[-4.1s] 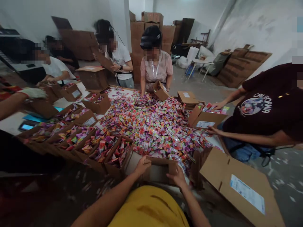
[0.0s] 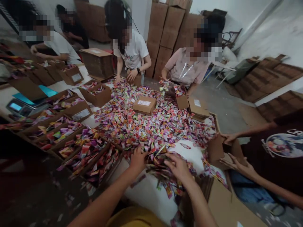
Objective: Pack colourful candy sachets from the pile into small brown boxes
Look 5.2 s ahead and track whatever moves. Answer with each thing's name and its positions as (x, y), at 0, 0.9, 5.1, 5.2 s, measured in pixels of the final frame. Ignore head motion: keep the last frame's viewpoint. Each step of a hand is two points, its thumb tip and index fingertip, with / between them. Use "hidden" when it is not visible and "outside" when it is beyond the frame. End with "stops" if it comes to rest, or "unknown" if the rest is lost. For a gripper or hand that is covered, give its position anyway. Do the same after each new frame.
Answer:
small brown labelled box of sachets: (144, 105) (143, 101) (112, 181) (112, 181)
left hand: (148, 157)/(150, 152) (137, 106)/(142, 110) (79, 193)/(79, 196) (76, 193)/(76, 195)
right hand: (165, 159)/(163, 153) (152, 95)/(155, 97) (160, 155)/(158, 148) (160, 157)/(157, 149)

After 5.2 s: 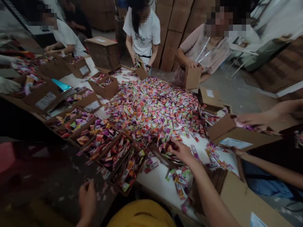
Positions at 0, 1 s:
left hand: (95, 179)/(95, 181) (172, 149)/(174, 149)
right hand: (172, 149)/(169, 142) (189, 151)/(192, 137)

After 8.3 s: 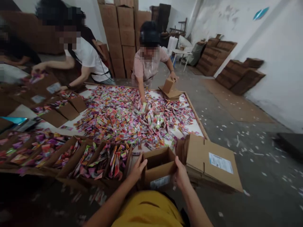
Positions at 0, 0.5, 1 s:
left hand: (148, 160)/(146, 153) (146, 163)/(147, 159) (147, 168)/(148, 161)
right hand: (176, 156)/(171, 156) (170, 170)/(173, 156) (168, 179)/(166, 165)

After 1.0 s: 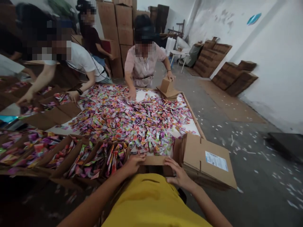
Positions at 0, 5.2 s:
small brown box with white label: (155, 165) (145, 149)
left hand: (144, 166)/(145, 160) (123, 28)/(123, 21)

